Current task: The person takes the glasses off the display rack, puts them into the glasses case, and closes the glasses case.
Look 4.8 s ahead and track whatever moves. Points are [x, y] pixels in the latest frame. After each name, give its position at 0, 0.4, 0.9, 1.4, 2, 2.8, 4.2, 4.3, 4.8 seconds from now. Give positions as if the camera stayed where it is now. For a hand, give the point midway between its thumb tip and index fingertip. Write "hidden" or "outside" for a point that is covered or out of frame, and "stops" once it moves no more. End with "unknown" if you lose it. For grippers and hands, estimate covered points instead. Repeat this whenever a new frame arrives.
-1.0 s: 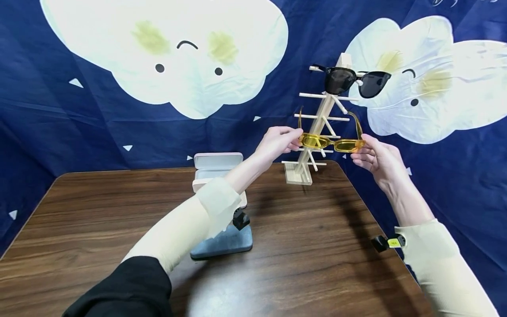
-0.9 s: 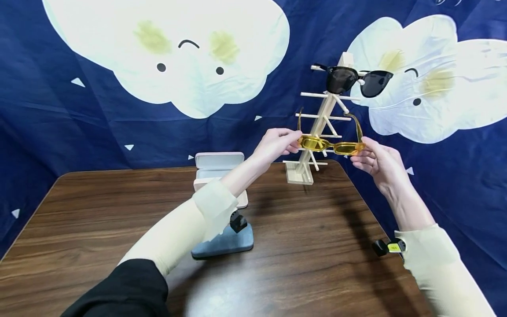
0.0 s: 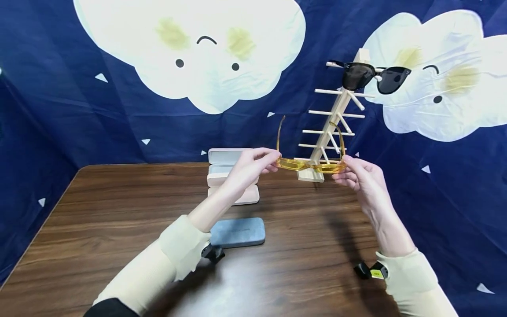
yellow sunglasses: [311, 166] [287, 178] [259, 187] [242, 197] [234, 207] stops
left hand: [274, 154] [250, 167] [221, 178] [202, 189] [195, 200] [194, 201] [201, 198] stops
right hand: [336, 160] [311, 170] [284, 177] [265, 186] [256, 197] stops

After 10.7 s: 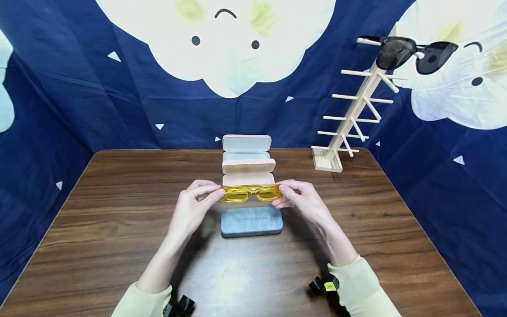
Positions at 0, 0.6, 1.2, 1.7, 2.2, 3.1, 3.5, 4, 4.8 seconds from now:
yellow sunglasses: [252, 193] [251, 185] [250, 181] stops
left hand: [216, 191] [217, 183] stops
right hand: [269, 187] [269, 182] [266, 175] stops

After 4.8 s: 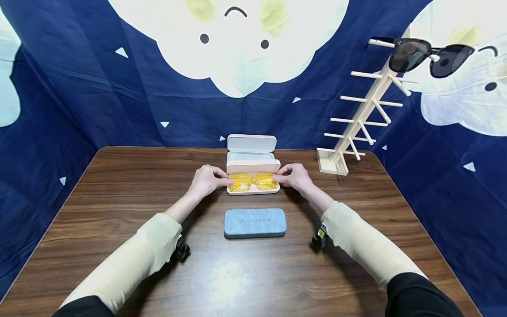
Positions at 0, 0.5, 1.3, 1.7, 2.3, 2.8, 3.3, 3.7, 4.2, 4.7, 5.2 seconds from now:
left hand: [223, 180] [219, 169] [221, 167] [224, 169] [225, 168] [226, 171] [226, 170] [227, 171] stops
right hand: [268, 178] [270, 172] [269, 165] [267, 165] [265, 167] [265, 169] [265, 170] [265, 170] [265, 173] stops

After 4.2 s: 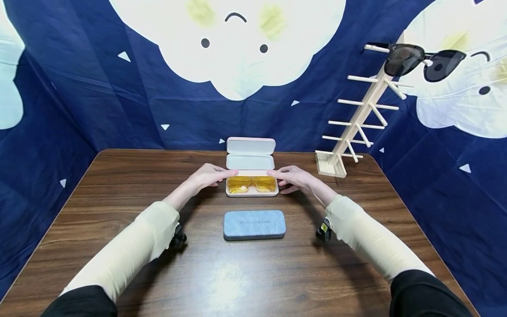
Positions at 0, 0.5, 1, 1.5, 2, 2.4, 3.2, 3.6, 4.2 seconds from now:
cream glasses case: [252, 183] [251, 183] [251, 183] [252, 183] [252, 183] [252, 183] [252, 186] [253, 192] [253, 194]
left hand: [227, 174] [227, 175] [226, 175] [225, 176] [224, 177] [224, 177] [224, 185] [224, 191] [224, 194]
right hand: [264, 175] [263, 176] [263, 176] [263, 177] [263, 179] [263, 180] [261, 190] [264, 192] [265, 195]

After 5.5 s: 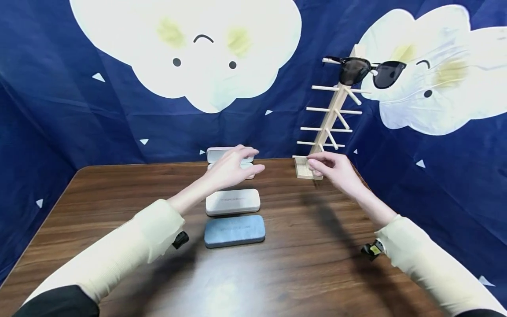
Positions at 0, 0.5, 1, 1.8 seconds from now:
left hand: [254, 160] [278, 141] [304, 113] [326, 72]
right hand: [303, 161] [345, 141] [385, 110] [406, 69]

